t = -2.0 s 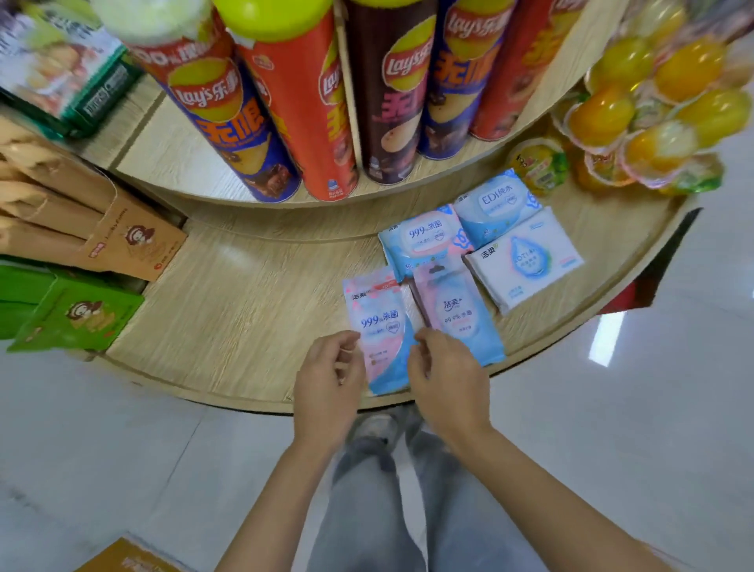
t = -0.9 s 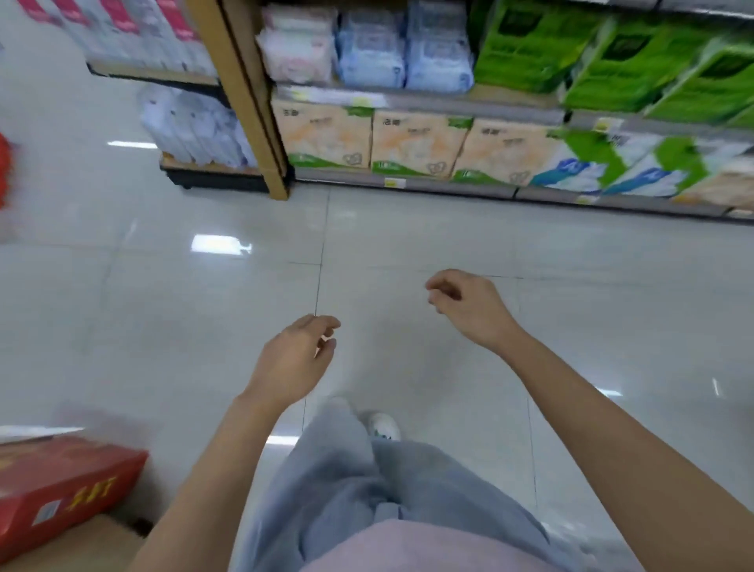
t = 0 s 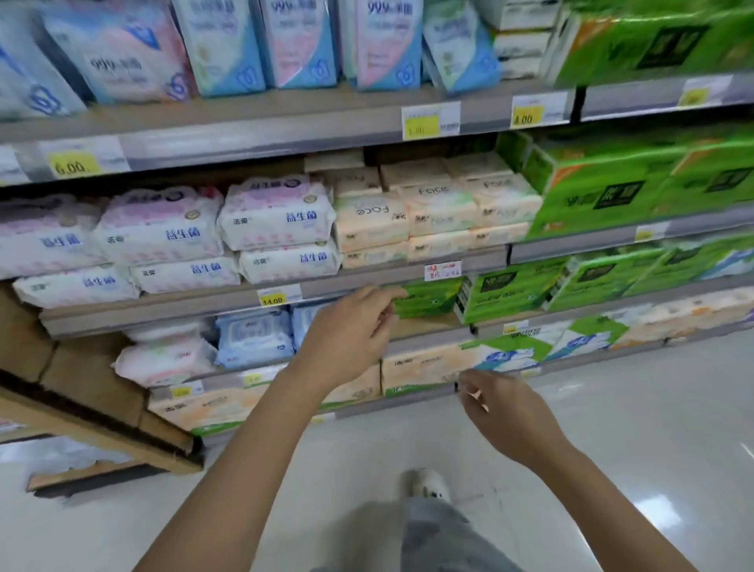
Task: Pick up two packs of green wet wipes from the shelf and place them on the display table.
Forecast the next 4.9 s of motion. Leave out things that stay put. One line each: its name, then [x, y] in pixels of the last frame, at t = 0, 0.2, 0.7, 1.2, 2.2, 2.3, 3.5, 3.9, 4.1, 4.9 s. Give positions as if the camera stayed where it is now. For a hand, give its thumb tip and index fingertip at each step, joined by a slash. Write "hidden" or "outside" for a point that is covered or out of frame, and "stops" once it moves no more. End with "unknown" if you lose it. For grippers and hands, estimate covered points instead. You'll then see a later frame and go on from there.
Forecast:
pink and blue wet wipes pack: [388, 41] [388, 41] [388, 41] [385, 27] outside outside outside hidden hidden hidden
green and blue wet wipes pack: [461, 47] [461, 47] [461, 47] [454, 38] outside outside outside hidden hidden hidden
left hand: [397, 301]/[410, 277] [413, 208]/[419, 180] [394, 53]/[356, 11] [396, 58]/[353, 33] [354, 32]/outside [337, 35]/outside outside unknown
right hand: [468, 378]/[462, 368] [494, 250]/[486, 240] [474, 50]/[503, 29] [449, 64]/[489, 42] [441, 34]/[460, 10] [432, 24]/outside outside unknown

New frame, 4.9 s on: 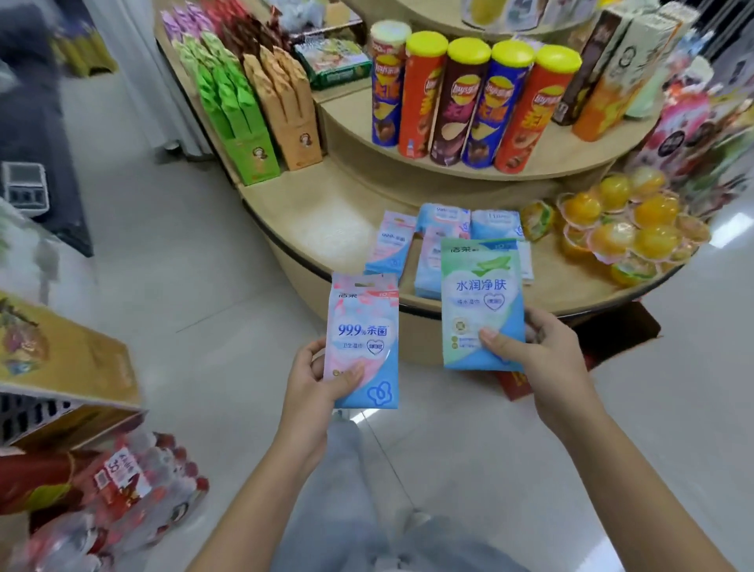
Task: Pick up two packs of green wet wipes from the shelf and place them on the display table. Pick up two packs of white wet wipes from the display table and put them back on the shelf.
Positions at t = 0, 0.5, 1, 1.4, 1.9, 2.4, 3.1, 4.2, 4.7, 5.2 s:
pink and blue wet wipes pack: [364, 341] [362, 237] [388, 243] stops
green and blue wet wipes pack: [482, 304] [434, 244] [440, 252] [437, 246] [355, 209] [346, 235] stops
left hand: [371, 371]/[342, 340] [356, 244]/[345, 228] [385, 248]/[372, 238] [390, 251]/[377, 240] [339, 213]/[341, 199] [329, 235]/[333, 225] [339, 229]/[343, 229] outside unknown
right hand: [479, 335]/[491, 307] [423, 257]/[438, 246] [432, 262]/[446, 254] [429, 256]/[442, 248] [347, 221]/[359, 215] [338, 255]/[353, 248] [363, 250]/[358, 252] outside unknown

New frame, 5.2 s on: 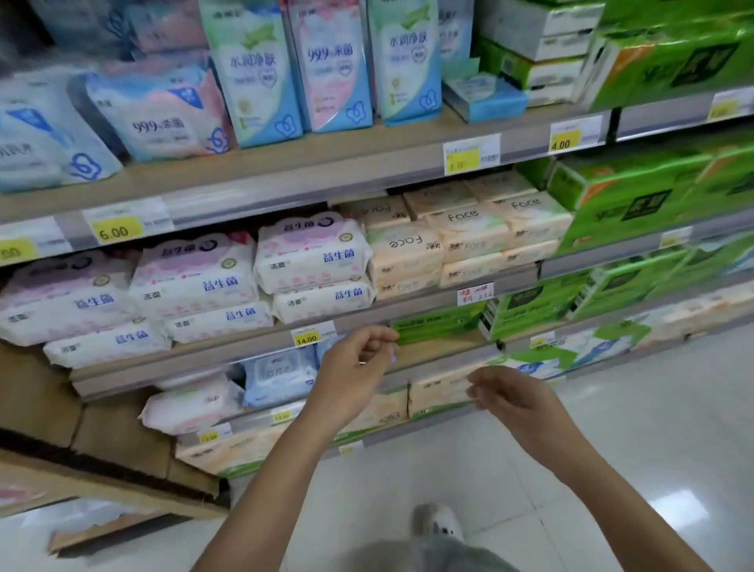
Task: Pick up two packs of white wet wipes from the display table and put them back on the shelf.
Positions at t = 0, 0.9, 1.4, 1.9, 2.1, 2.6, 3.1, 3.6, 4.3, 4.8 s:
green and blue wet wipes pack: [405, 57] [405, 57] [402, 55] [419, 59] [409, 47] [351, 69] [219, 245] hidden hidden hidden
green and blue wet wipes pack: [483, 93] [483, 93] [481, 77] [482, 83] [488, 58] [435, 45] [308, 174] hidden hidden hidden
left hand: [389, 346]/[402, 338] [417, 77]/[377, 49] [426, 73]/[370, 42] [425, 73]/[392, 58] [419, 63]/[381, 42] [364, 86]/[342, 52] [251, 282]/[192, 271] unknown
right hand: [480, 392]/[468, 386] [484, 88]/[522, 106] [477, 91]/[515, 67] [491, 82]/[519, 79] [500, 76]/[527, 62] [442, 88]/[443, 65] [346, 219]/[327, 200] unknown

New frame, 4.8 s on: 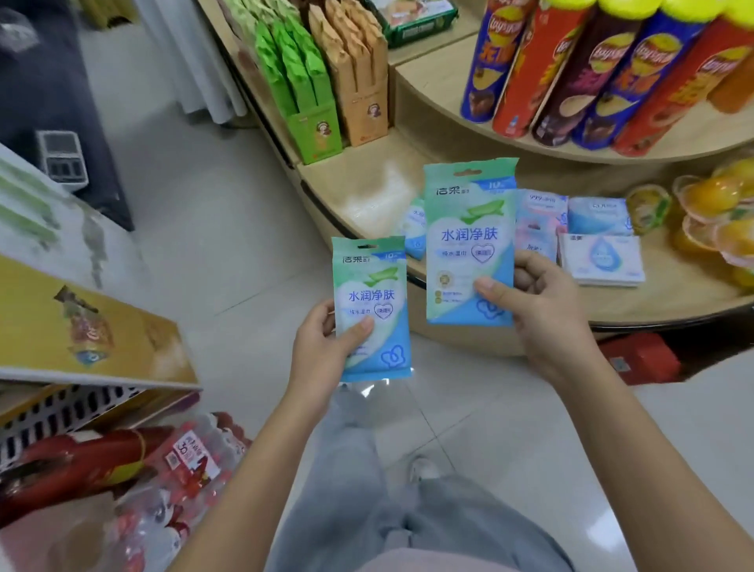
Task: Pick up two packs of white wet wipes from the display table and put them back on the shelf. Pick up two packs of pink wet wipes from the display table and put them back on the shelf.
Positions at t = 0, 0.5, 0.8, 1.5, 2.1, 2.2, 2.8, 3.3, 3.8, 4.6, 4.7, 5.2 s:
green and blue wet wipes pack: [371, 309] [394, 206] [423, 209] hidden hidden hidden hidden hidden hidden hidden hidden hidden
green and blue wet wipes pack: [470, 243] [453, 217] [477, 223] [426, 199] [423, 210] [424, 210] [429, 203] stops
left hand: [371, 322]/[360, 307] [384, 218]/[385, 204] [413, 218]/[411, 210] [405, 191]/[404, 197] [410, 216]/[411, 202] [411, 215]/[412, 203] [413, 201]/[422, 195] [518, 435]/[528, 451] outside unknown
right hand: [479, 286]/[484, 258] [446, 234]/[460, 228] [471, 234]/[483, 234] [419, 213]/[433, 210] [417, 217]/[433, 214] [417, 217]/[432, 215] [432, 235]/[434, 234] [356, 497]/[365, 494] outside unknown

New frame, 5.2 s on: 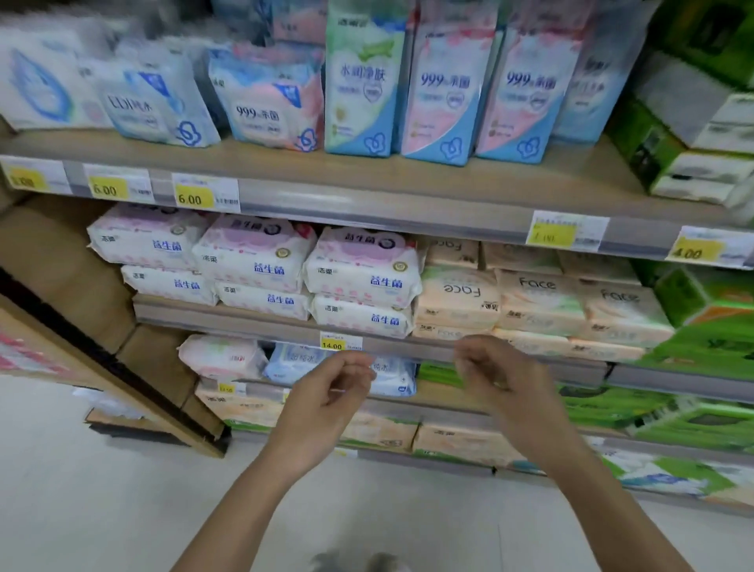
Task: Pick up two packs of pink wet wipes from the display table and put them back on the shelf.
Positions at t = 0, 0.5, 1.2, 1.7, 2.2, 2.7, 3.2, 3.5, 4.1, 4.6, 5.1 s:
green and blue wet wipes pack: [364, 80] [364, 80] [369, 78] [383, 97] [363, 88] [231, 143] outside hidden hidden hidden hidden
pink and blue wet wipes pack: [447, 90] [447, 90] [445, 84] [452, 98] [488, 76] [361, 115] outside hidden hidden hidden hidden
left hand: [366, 379]/[378, 364] [334, 125]/[332, 88] [381, 129]/[336, 65] [381, 118]/[348, 82] [364, 106]/[338, 73] [234, 175]/[209, 150] outside unknown
right hand: [459, 367]/[450, 362] [448, 144]/[447, 124] [433, 131]/[477, 92] [440, 123]/[470, 114] [479, 109]/[507, 95] [369, 157]/[375, 137] [0, 503]/outside unknown

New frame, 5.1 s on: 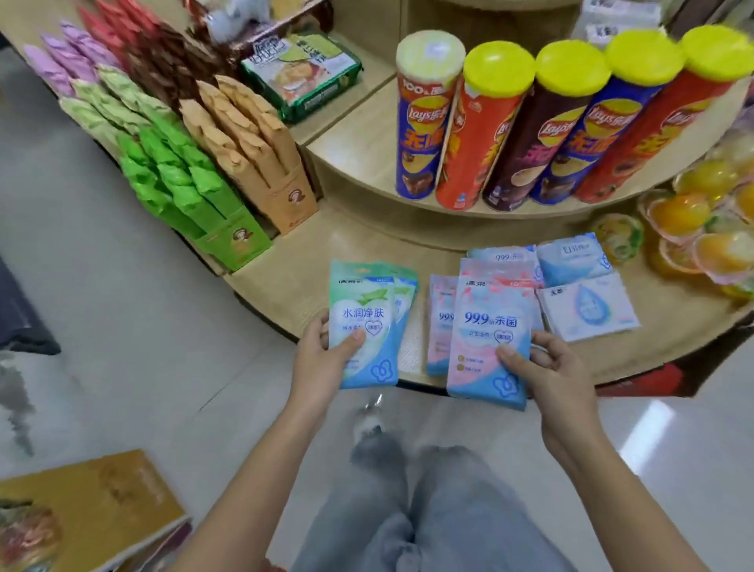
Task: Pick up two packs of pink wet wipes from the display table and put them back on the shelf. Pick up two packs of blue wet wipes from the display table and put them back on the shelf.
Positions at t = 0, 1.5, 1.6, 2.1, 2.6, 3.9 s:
green and blue wet wipes pack: [363, 326] [386, 302] [386, 302] [386, 302] hidden hidden
pink and blue wet wipes pack: [491, 334] [457, 322] [457, 322] [457, 322] hidden hidden
left hand: [365, 332]/[352, 313] [395, 291]/[404, 287] [417, 304]/[428, 301] [653, 505]/[676, 520] outside unknown
right hand: [498, 349]/[512, 334] [504, 322]/[499, 322] [516, 332]/[510, 328] outside outside unknown

